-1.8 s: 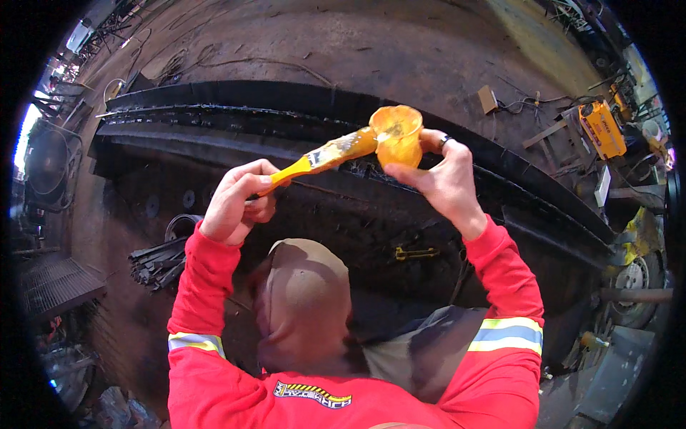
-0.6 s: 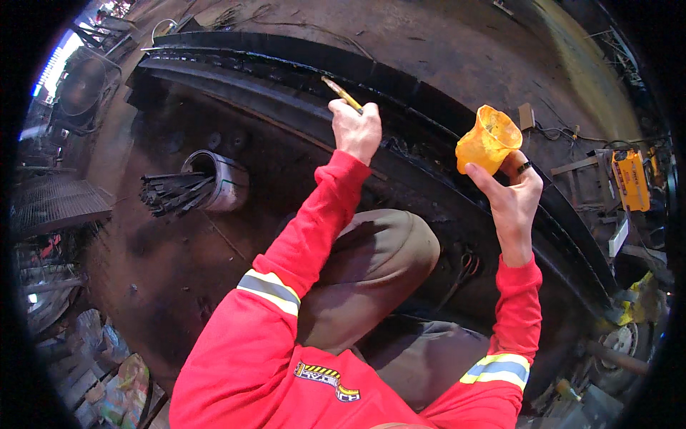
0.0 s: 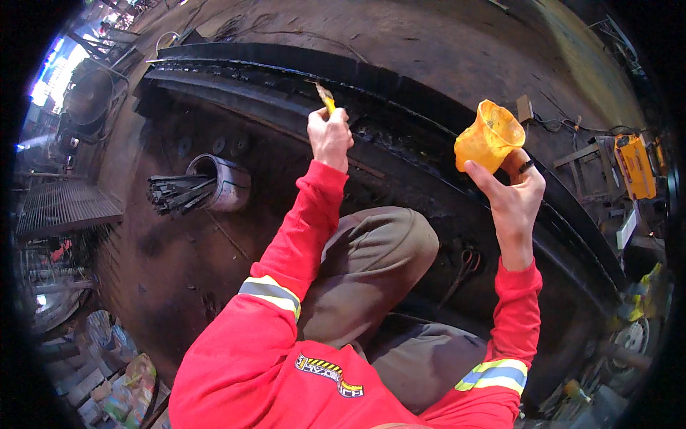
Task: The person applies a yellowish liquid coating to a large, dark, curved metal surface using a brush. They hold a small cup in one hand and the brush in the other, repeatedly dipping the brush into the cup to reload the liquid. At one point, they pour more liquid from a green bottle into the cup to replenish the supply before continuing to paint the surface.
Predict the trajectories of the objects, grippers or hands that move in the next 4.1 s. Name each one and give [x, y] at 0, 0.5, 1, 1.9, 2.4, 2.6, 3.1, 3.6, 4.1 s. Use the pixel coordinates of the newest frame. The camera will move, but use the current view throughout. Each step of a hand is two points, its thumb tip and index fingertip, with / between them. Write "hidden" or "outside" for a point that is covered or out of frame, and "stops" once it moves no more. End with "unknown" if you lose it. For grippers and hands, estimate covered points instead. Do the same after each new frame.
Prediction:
yellow-handled paintbrush: [327, 100] [330, 99] [332, 96] [306, 91] [305, 89] [316, 102] [321, 100] [313, 100] [330, 108]
small orange plastic cup: [489, 138] [483, 140] [480, 140] [480, 140] [476, 143] [476, 141] [475, 142] stops
left hand: [341, 109]/[335, 107] [348, 103]/[348, 109] [350, 102]/[345, 113] [318, 102]/[314, 100] [323, 99]/[307, 96] [332, 117]/[320, 114] [334, 116]/[323, 111] [325, 119]/[314, 110] [336, 137]/[329, 119]
right hand: [469, 162]/[485, 143] [463, 164]/[481, 146] [461, 166]/[477, 147] [462, 166]/[479, 148] [457, 169]/[474, 149] [457, 166]/[475, 146] [457, 169]/[472, 149] stops

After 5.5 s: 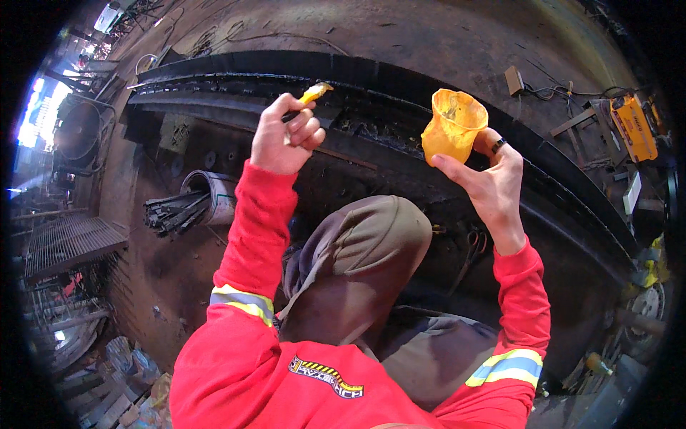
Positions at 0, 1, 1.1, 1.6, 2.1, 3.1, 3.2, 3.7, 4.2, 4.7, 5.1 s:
yellow-handled paintbrush: [309, 98] [321, 103] [317, 100] [322, 105] [308, 113] [291, 117] [289, 117] [340, 110] [338, 119] [339, 107] [277, 98]
small orange plastic cup: [453, 128] [450, 127] [452, 127] [450, 128] [444, 127] [445, 121] [444, 119] [433, 119] stops
left hand: [300, 100]/[311, 101] [314, 109]/[329, 107] [307, 115]/[323, 109] [316, 109]/[330, 105] [301, 138]/[313, 123] [290, 141]/[301, 121] [289, 140]/[299, 121] [357, 130]/[354, 120] [351, 138]/[348, 129] [340, 142]/[342, 121] [290, 109]/[289, 105]
right hand: [437, 157]/[453, 133] [432, 158]/[451, 130] [433, 159]/[451, 131] [433, 157]/[451, 131] [429, 157]/[443, 132] [429, 150]/[445, 124] [429, 149]/[444, 122] [420, 152]/[434, 118] stops

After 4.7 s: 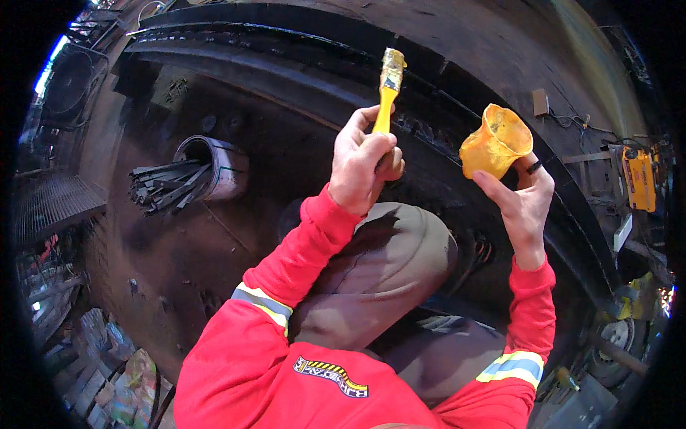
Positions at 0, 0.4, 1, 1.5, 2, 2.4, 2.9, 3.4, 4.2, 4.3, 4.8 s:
yellow-handled paintbrush: [388, 93] [306, 65] [313, 69] [349, 83] [338, 77] [379, 101] [374, 88] [307, 55] [329, 77] [322, 81] [310, 34]
left hand: [385, 133]/[386, 108] [321, 80]/[318, 75] [329, 90]/[323, 78] [348, 115]/[343, 95] [342, 117]/[340, 93] [366, 125]/[384, 112] [361, 121]/[378, 101] [313, 91]/[311, 70] [331, 118]/[326, 94] [322, 125]/[319, 99] [281, 65]/[287, 48]

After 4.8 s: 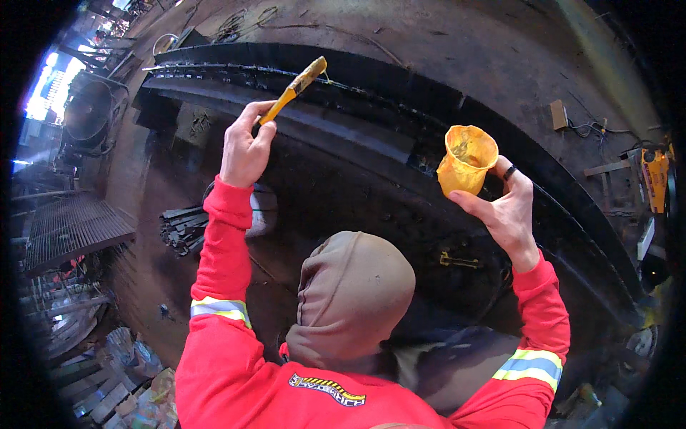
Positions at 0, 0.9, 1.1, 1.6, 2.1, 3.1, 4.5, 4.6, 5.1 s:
yellow-handled paintbrush: [292, 92] [234, 69] [242, 68] [258, 75] [257, 50] [275, 75] [534, 245] [543, 268] [566, 283]
small orange plastic cup: [467, 161] [486, 142] [495, 134] [482, 120] [486, 120] [482, 114] [511, 351] [513, 354] [518, 355]
left hand: [271, 125]/[275, 108] [192, 91]/[203, 85] [211, 74]/[212, 71] [239, 71]/[244, 66] [241, 49]/[245, 46] [258, 73]/[258, 68] [504, 259]/[516, 251] [517, 277]/[527, 271] [550, 295]/[559, 281]
right hand: [453, 194]/[469, 161] [466, 179]/[485, 150] [481, 174]/[501, 144] [473, 181]/[495, 132] [481, 183]/[509, 138] [474, 173]/[501, 133] [502, 337]/[505, 349] [503, 338]/[505, 350] [506, 359]/[512, 372]

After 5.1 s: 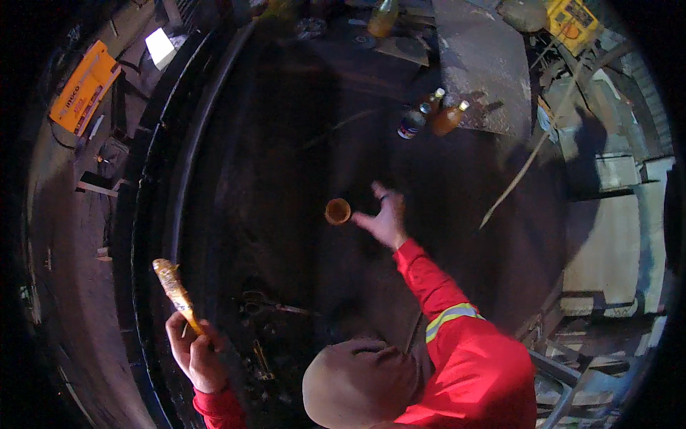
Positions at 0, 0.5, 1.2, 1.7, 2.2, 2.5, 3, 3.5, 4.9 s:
yellow-handled paintbrush: [181, 300] [149, 292] [249, 179] [237, 287] [257, 283] [258, 280] [265, 281] [260, 260] [339, 173]
greenish plastic bottle: [383, 18] [395, 13] [301, 157] [285, 337] [310, 326] [313, 314] [312, 315] [300, 286] [345, 216]
white bottle cap: hidden outside [413, 80] [349, 259] [355, 311] [356, 297] [349, 288] [410, 254] [304, 274]
left hand: [199, 336]/[186, 314] [185, 321]/[184, 311] [337, 254]/[270, 189] [314, 333]/[267, 307] [319, 335]/[285, 306] [316, 332]/[288, 300] [318, 333]/[291, 301] [305, 317]/[281, 286] [314, 222]/[325, 198]
right hand: [357, 206]/[376, 180] [380, 16]/[417, 15] [337, 180]/[360, 130] [312, 361]/[311, 299] [345, 312]/[356, 301] [347, 296]/[355, 285] [336, 284]/[365, 281] [417, 258]/[420, 248] [308, 280]/[309, 268]

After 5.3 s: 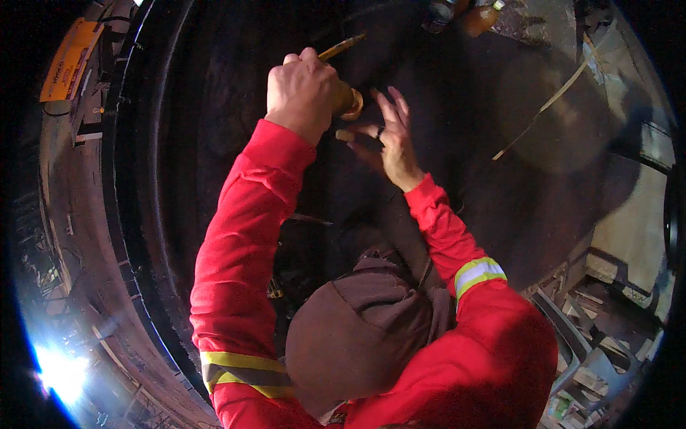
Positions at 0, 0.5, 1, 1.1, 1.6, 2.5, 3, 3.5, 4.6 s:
yellow-handled paintbrush: [334, 49] [347, 45] [355, 32] [348, 25] [184, 160] [279, 191] [264, 213] [244, 292] [249, 277]
greenish plastic bottle: [342, 97] [351, 92] [358, 85] [355, 78] [367, 65] [374, 67] [374, 69] [376, 65] [367, 67]
white bottle cap: [344, 135] hidden hidden hidden [349, 92] [363, 78] [366, 78] [362, 77] [351, 83]
left hand: [308, 108]/[317, 80] [340, 91]/[329, 79] [346, 93]/[337, 61] [350, 87]/[337, 53] [235, 204]/[224, 196] [289, 224]/[300, 218] [276, 246]/[279, 242] [251, 332]/[251, 325] [262, 315]/[257, 310]
right hand: [354, 140]/[356, 125] [334, 130]/[338, 87] [333, 126]/[342, 79] [336, 122]/[343, 83] [356, 104]/[353, 89] [361, 94]/[366, 78] [365, 91]/[367, 77] [360, 93]/[368, 76] [350, 98]/[357, 82]

